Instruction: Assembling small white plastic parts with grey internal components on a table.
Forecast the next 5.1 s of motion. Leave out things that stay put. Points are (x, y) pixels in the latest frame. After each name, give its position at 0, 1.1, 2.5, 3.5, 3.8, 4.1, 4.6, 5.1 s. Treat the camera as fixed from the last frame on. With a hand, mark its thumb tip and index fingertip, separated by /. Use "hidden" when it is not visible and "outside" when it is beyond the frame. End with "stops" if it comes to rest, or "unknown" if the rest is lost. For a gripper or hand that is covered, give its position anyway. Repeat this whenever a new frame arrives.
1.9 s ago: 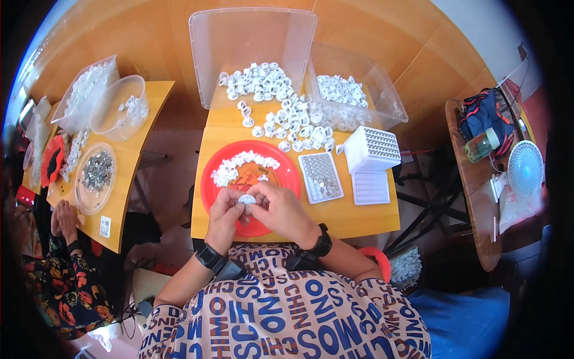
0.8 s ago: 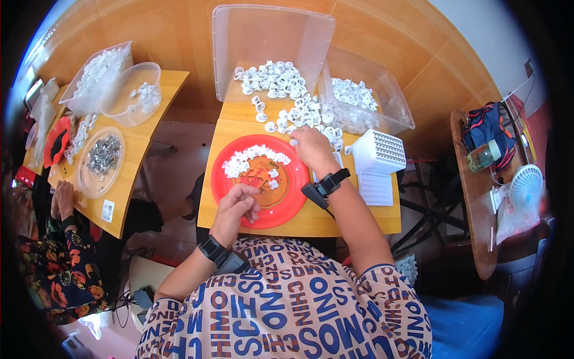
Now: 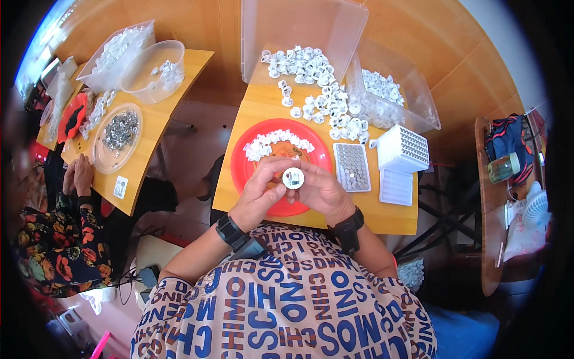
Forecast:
round white plastic housing: (293, 178) (273, 179) (276, 181) (280, 184) (281, 186) stops
left hand: (283, 187)/(291, 164) (264, 177)/(282, 172) (267, 177)/(272, 176) (267, 178)/(279, 177) (272, 181)/(280, 181) (276, 186)/(283, 185) stops
right hand: (303, 169)/(288, 165) (282, 188)/(278, 180) (349, 178)/(354, 177) (317, 178)/(320, 174) (293, 190)/(295, 186) (294, 193)/(299, 190) stops

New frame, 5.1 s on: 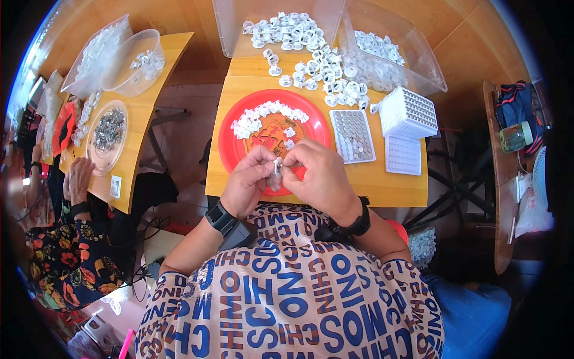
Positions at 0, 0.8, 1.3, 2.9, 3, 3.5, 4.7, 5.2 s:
round white plastic housing: (278, 167) (273, 164) (265, 160) (277, 160) (276, 159) (279, 164) stops
left hand: (270, 161)/(274, 160) (267, 160)/(269, 158) (253, 158)/(260, 153) (265, 158)/(271, 152) (265, 157)/(271, 152) (272, 161)/(275, 158) stops
right hand: (288, 168)/(294, 166) (286, 168)/(286, 168) (368, 150)/(367, 146) (290, 160)/(292, 155) (289, 160)/(290, 156) (290, 164)/(289, 160) (282, 166)/(284, 162) (282, 168)/(285, 164)

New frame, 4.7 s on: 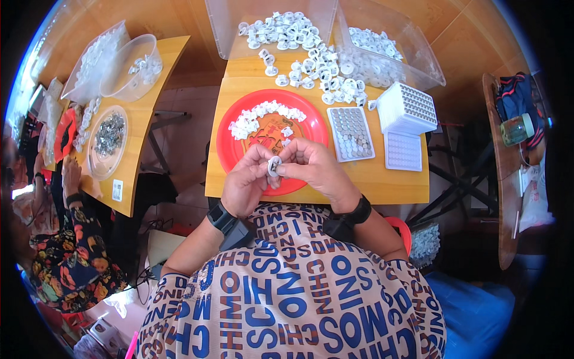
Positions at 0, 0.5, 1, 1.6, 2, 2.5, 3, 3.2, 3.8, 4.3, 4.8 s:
round white plastic housing: (274, 166) (276, 167) (274, 158) (275, 160) (273, 159) (273, 164) (272, 160) (269, 157) (270, 159) (258, 154) (258, 154)
small white plastic cover: hidden hidden hidden hidden hidden hidden hidden hidden hidden (285, 112) (277, 121)
left hand: (264, 161)/(270, 158) (268, 161)/(272, 159) (266, 155)/(272, 156) (267, 156)/(272, 156) (263, 155)/(269, 156) (267, 158)/(269, 159) (266, 155)/(269, 156) (262, 153)/(265, 153) (265, 156)/(266, 156) (249, 152)/(253, 152) (249, 153)/(252, 151)
right hand: (279, 166)/(282, 162) (280, 167)/(282, 164) (275, 157)/(274, 157) (276, 156)/(278, 159) (278, 154)/(276, 155) (281, 160)/(277, 156) (280, 158)/(278, 154) (275, 162)/(279, 156) (271, 169)/(276, 159) (288, 117)/(289, 109) (285, 123)/(286, 122)

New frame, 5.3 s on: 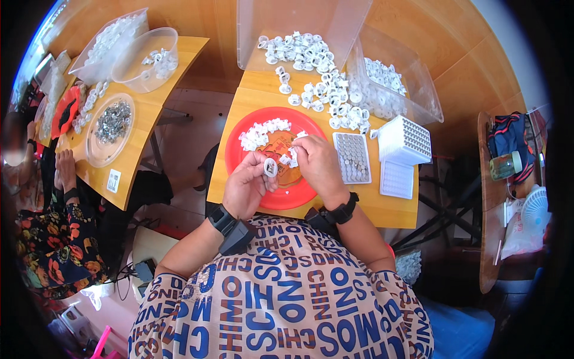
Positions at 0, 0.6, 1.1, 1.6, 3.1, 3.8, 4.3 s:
small white plastic cover: (284, 160) (285, 156) (286, 153) (284, 161) (283, 167) (278, 176) (277, 177)
right hand: (298, 148)/(297, 146) (284, 162)/(288, 155) (291, 152)/(286, 149) (291, 157)/(287, 155) (290, 166)/(285, 160) (284, 174)/(279, 172) (282, 174)/(279, 171)

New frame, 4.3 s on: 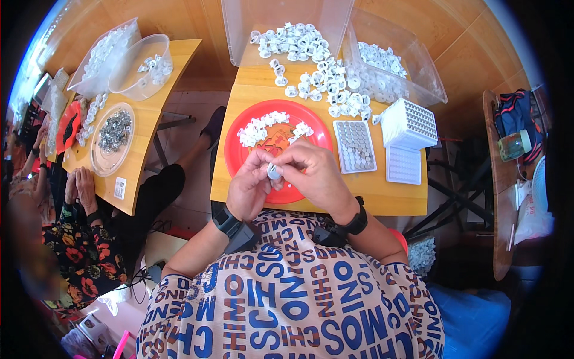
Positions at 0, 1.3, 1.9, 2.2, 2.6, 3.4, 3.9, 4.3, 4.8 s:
round white plastic housing: (335, 110) (335, 110) (335, 110) (335, 110) (335, 110) (335, 110) (332, 111) (331, 106) (292, 152)
left hand: (266, 164)/(271, 162) (273, 169)/(279, 161) (274, 171)/(278, 163) (275, 170)/(279, 163) (268, 168)/(273, 162) (266, 170)/(270, 152) (265, 170)/(270, 155) (267, 166)/(274, 155) (279, 167)/(285, 142)
right hand: (281, 167)/(277, 165) (283, 168)/(288, 161) (284, 169)/(290, 166) (284, 168)/(290, 165) (282, 167)/(285, 162) (364, 96)/(364, 87) (334, 110)/(336, 106) (334, 106)/(334, 102) (298, 144)/(290, 142)

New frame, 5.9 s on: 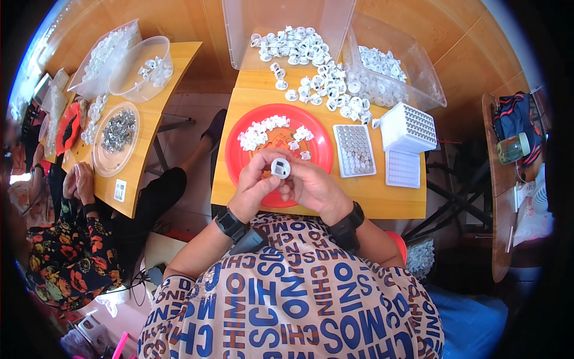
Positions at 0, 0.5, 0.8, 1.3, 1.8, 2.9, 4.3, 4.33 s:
round white plastic housing: (281, 168) (277, 166) (281, 168) (282, 176) (273, 169) (271, 170) (284, 188) (284, 187)
left hand: (277, 177)/(283, 161) (277, 176)/(279, 159) (280, 177)/(285, 161) (269, 170)/(277, 168) (260, 163)/(271, 162) (259, 165)/(269, 164) (277, 181)/(282, 178) (277, 181)/(281, 178)
right hand: (286, 159)/(276, 168) (288, 163)/(286, 165) (291, 164)/(290, 165) (286, 170)/(283, 169) (350, 149)/(350, 147) (353, 155)/(352, 154) (291, 186)/(296, 182) (290, 185)/(295, 182)

